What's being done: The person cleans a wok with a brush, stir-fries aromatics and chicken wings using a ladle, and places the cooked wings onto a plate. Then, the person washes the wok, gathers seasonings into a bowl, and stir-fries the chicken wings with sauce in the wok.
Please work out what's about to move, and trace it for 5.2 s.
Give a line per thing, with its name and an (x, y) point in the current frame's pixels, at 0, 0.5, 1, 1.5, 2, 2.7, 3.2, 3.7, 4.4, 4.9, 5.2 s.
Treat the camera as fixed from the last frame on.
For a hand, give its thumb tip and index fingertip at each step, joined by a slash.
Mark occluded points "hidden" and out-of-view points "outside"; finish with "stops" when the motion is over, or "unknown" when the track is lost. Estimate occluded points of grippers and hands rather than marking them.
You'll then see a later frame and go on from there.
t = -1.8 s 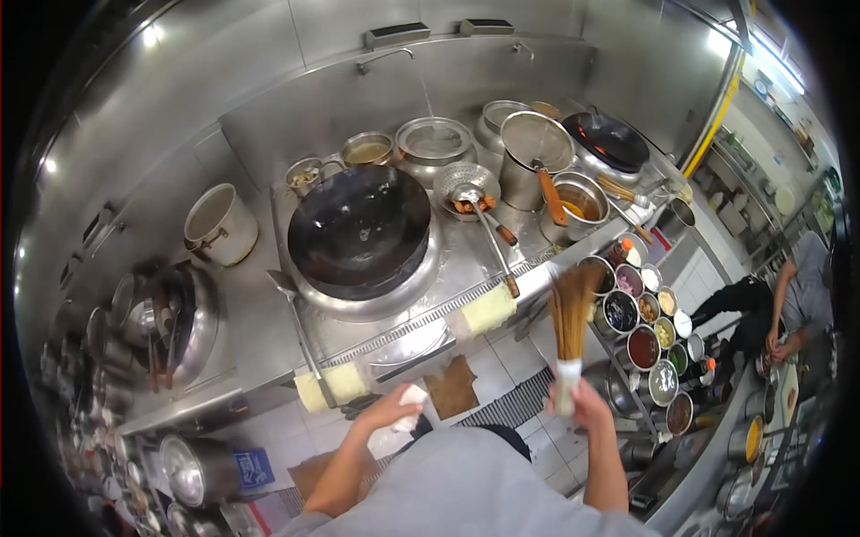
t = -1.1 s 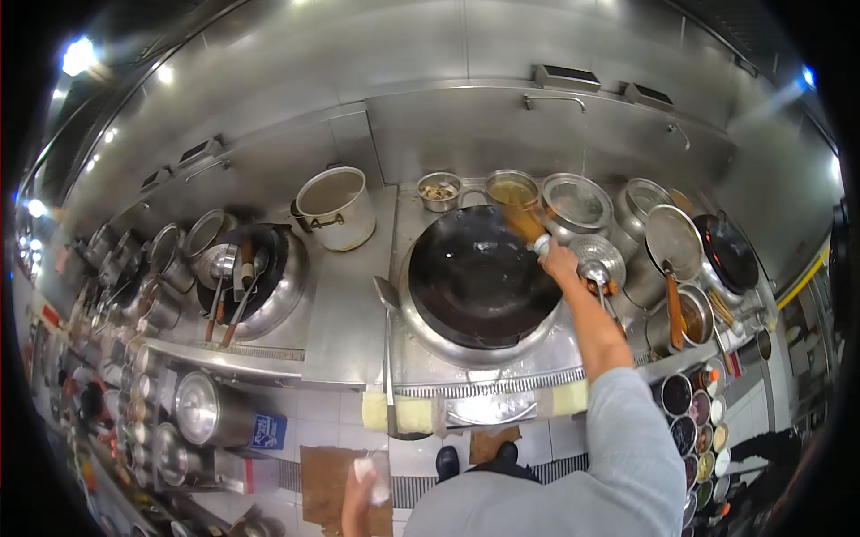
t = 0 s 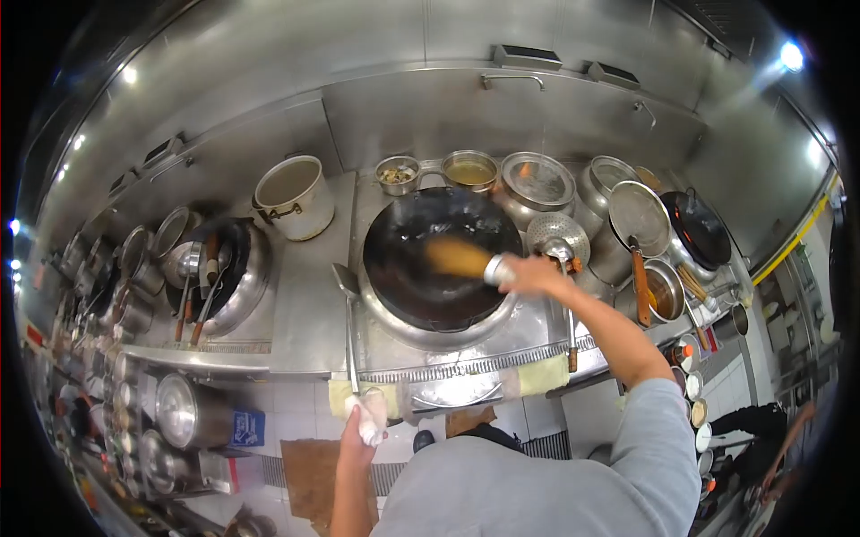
bamboo wok brush: (473, 263) (545, 304) (561, 326) stops
white cloth: (368, 416) (443, 324) (442, 348) (443, 343) (437, 342) hidden hidden (464, 429) (433, 481) (351, 480) (406, 477)
large black wok: (442, 259) (441, 256) (439, 262) (442, 265) (444, 261) (505, 299) (487, 323) (468, 347) (461, 355) stops
small steel bowl: hidden hidden hidden hidden hidden hidden hidden hidden (510, 368) (475, 350) (490, 360)
chopped chili and garlic aromatics: hidden hidden hidden hidden hidden hidden hidden hidden (516, 363) (456, 373) (461, 376)
left hand: (354, 404)/(371, 399) (445, 310)/(449, 312) (443, 336)/(445, 334) (444, 333)/(447, 332) (438, 329)/(441, 330) (548, 404)/(547, 392) (470, 425)/(471, 414) (467, 414)/(475, 415) (435, 472)/(440, 468) (353, 473)/(354, 466) (404, 466)/(412, 464)
right hand: (506, 283)/(508, 253) (554, 329)/(563, 323) (518, 396)/(515, 397) (516, 406)/(520, 400) (542, 530)/(547, 526) outside unknown

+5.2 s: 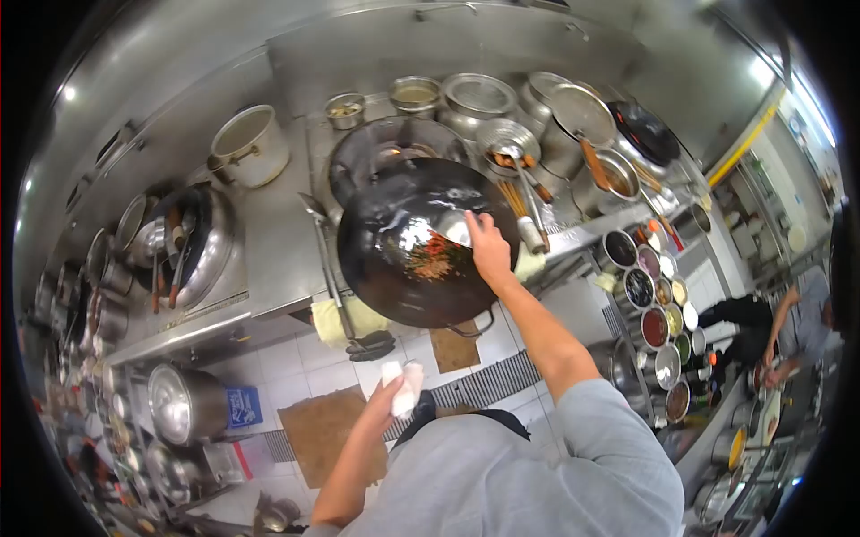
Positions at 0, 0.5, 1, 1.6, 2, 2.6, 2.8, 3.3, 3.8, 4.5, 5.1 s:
white cloth: (403, 385) (459, 329) (445, 274) (414, 218) (407, 250) (369, 290) (378, 287) (380, 296) (376, 291) (382, 295) (374, 295)
large black wok: (427, 243) (441, 242) (433, 202) (408, 164) stops
small steel bowl: (456, 228) (648, 342) outside hidden hidden hidden hidden hidden hidden hidden hidden
long steel ladle with wooden grip: (528, 192) (528, 192) (528, 192) (528, 192) (532, 186) (536, 177) (536, 172) (463, 173) (446, 148) (438, 159) (455, 154)
chopped chili and garlic aromatics: (431, 258) (459, 258) (459, 234) (425, 177) (425, 163) (417, 165) (414, 166) (407, 168) (403, 156) (406, 169) (403, 169)
left hand: (397, 371)/(406, 370) (459, 308)/(468, 311) (437, 257)/(445, 255) (408, 203)/(419, 203) (394, 232)/(409, 237) (376, 289)/(361, 281) (380, 299)/(369, 275) (384, 305)/(372, 280) (389, 309)/(371, 283) (391, 308)/(374, 287) (383, 305)/(373, 282)
right hand: (481, 233)/(474, 210) (641, 358)/(637, 351) (639, 529)/(636, 530) (634, 421)/(634, 416) (567, 275)/(566, 267) (542, 205)/(546, 196) (542, 197)/(543, 189) (501, 193)/(493, 174) (458, 178)/(461, 162) (461, 190)/(460, 170) (475, 190)/(476, 171)

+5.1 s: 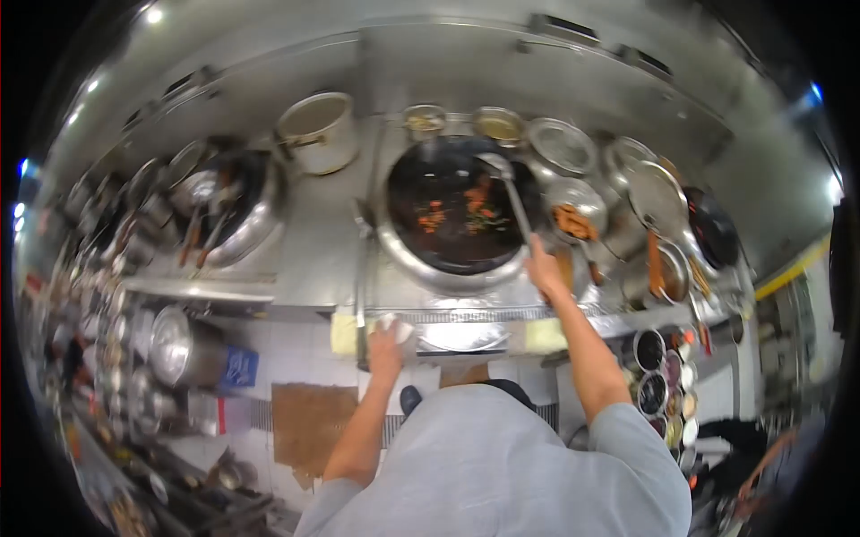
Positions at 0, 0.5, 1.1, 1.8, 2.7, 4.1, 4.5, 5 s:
long steel ladle with wooden grip: (517, 212) (483, 213) (544, 249) (508, 212) (485, 225) (482, 247) (514, 240) (513, 249)
chopped chili and garlic aromatics: (460, 212) (448, 219) (451, 208) (448, 205) (445, 210) (469, 197) (450, 213) (447, 205)
left hand: (399, 342)/(396, 318) (390, 342)/(387, 318) (405, 342)/(397, 314) (385, 353)/(367, 328) (385, 354)/(372, 332) (404, 345)/(401, 324) (453, 283)/(453, 249) (462, 289)/(463, 254)
right hand: (526, 259)/(533, 237) (508, 256)/(506, 231) (590, 284)/(580, 252) (515, 247)/(523, 226) (499, 247)/(495, 243) (514, 285)/(512, 259) (533, 275)/(534, 243) (521, 272)/(520, 266)

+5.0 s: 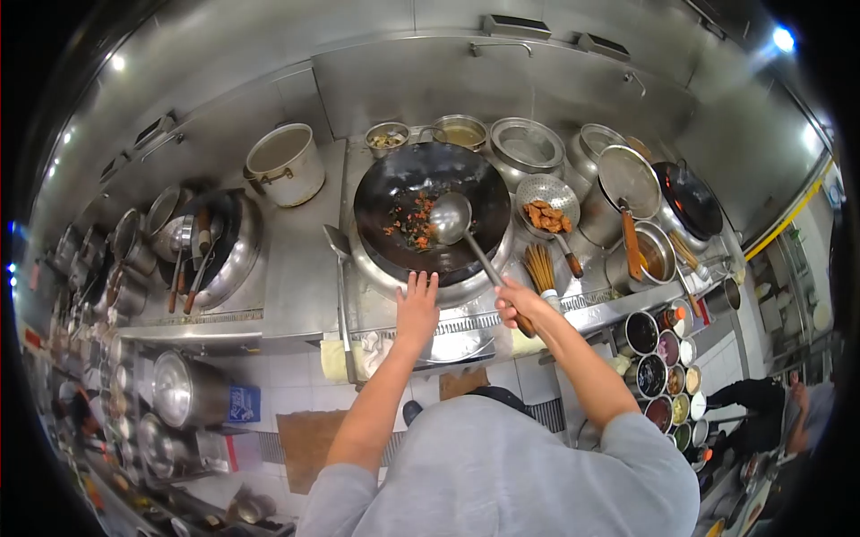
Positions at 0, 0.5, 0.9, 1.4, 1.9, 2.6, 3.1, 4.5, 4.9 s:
white cloth: (372, 352) (372, 352) (372, 352) (372, 352) (372, 352) (377, 352) (361, 352) (420, 276) (429, 287)
long steel ladle with wooden grip: (482, 259) (484, 268) (460, 244) (470, 284) (470, 284) (470, 284) (470, 284) (486, 259) (494, 260)
perforated steel skimmer: (547, 205) (547, 205) (547, 205) (549, 203) (556, 171) (556, 195) (547, 206) stops
fried chicken wings: (547, 216) (547, 216) (547, 216) (547, 216) (555, 179) (434, 210) (434, 210) (424, 208) (427, 231)
chopped chili and garlic aromatics: (414, 223) (422, 224) (433, 223) (440, 199) (440, 199) hidden hidden hidden hidden
left hand: (437, 305)/(433, 271) (429, 303)/(429, 271) (433, 304)/(435, 271) (422, 373)/(413, 347) (406, 377)/(395, 355) (397, 353)/(385, 326) (378, 347)/(362, 329) (421, 264)/(421, 264) (422, 276)/(428, 277)
right hand: (492, 281)/(491, 275) (510, 305)/(506, 279) (480, 284)/(481, 255) (573, 254)/(581, 246) (556, 237)/(559, 237) (557, 241)/(560, 244) (560, 316)/(550, 320) (527, 312)/(527, 299) (536, 286)/(524, 259)

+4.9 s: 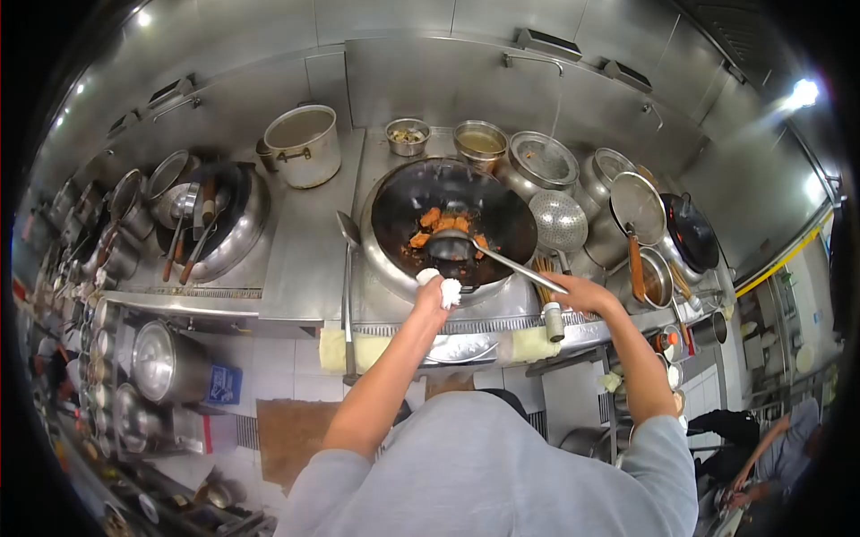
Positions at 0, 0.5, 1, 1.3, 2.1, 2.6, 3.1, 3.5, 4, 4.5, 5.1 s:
white cloth: (441, 286) (436, 289) (435, 282) (425, 288) (414, 297) (441, 282) (435, 286) (435, 324) (436, 280) (433, 324) (426, 314)
long steel ladle with wooden grip: (512, 266) (499, 270) (522, 269) (505, 255) (524, 243) (514, 273) (487, 270) (511, 256) (515, 268) (503, 252) (513, 270)
fried chicken wings: (447, 230) (445, 232) (442, 219) (449, 218) (450, 228) (456, 224) (447, 222) (459, 179) (450, 210) (457, 191) (438, 196)
left hand: (438, 274)/(444, 276) (436, 273)/(438, 274) (436, 269)/(438, 270) (423, 264)/(433, 274) (398, 271)/(422, 279) (444, 271)/(444, 269) (435, 271)/(440, 272) (440, 306)/(438, 294) (437, 265)/(440, 266) (437, 304)/(436, 297) (431, 300)/(429, 293)
right hand: (552, 295)/(542, 269) (546, 300)/(536, 271) (541, 309)/(544, 281) (516, 283)/(521, 264) (555, 285)/(550, 257) (554, 306)/(547, 280) (541, 301)/(531, 271) (548, 296)/(543, 265) (557, 306)/(552, 277) (538, 294)/(533, 262) (529, 316)/(530, 293)

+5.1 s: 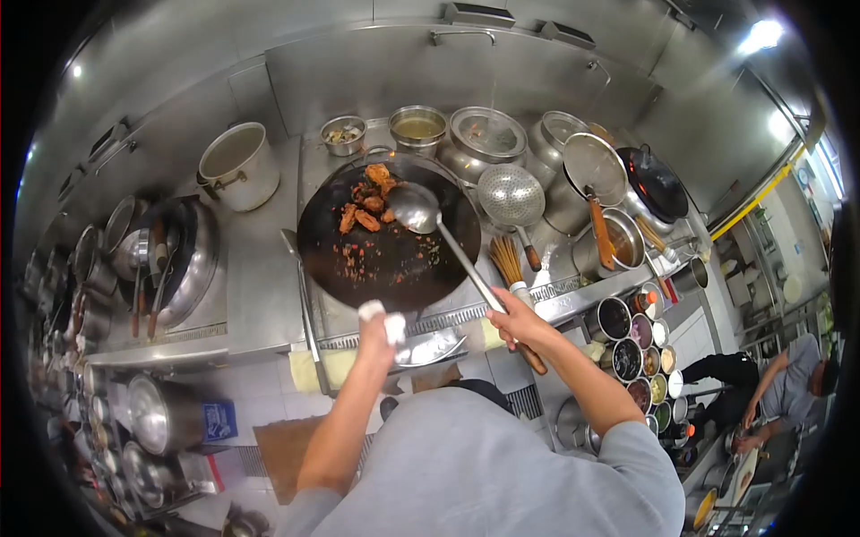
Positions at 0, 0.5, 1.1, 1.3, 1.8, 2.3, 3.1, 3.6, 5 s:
white cloth: (384, 322) (407, 339) (381, 355) (397, 377) (557, 497) outside (632, 536) outside outside
large black wok: (388, 235) (410, 226) (414, 262) (458, 286) (646, 474) outside outside outside outside
long steel ladle with wooden grip: (465, 262) (484, 265) (457, 350) (505, 389) outside outside outside outside outside
fried chicken wings: (370, 200) (409, 196) (417, 277) (493, 308) (686, 526) hidden outside stops
left hand: (384, 308)/(382, 301) (408, 330)/(391, 312) (390, 347)/(390, 341) (409, 370)/(407, 363) (569, 492)/(570, 492) outside outside/(638, 533) outside outside
right hand: (488, 310)/(486, 285) (486, 290)/(484, 283) (481, 391)/(468, 378) (517, 441)/(507, 423) outside outside outside outside outside

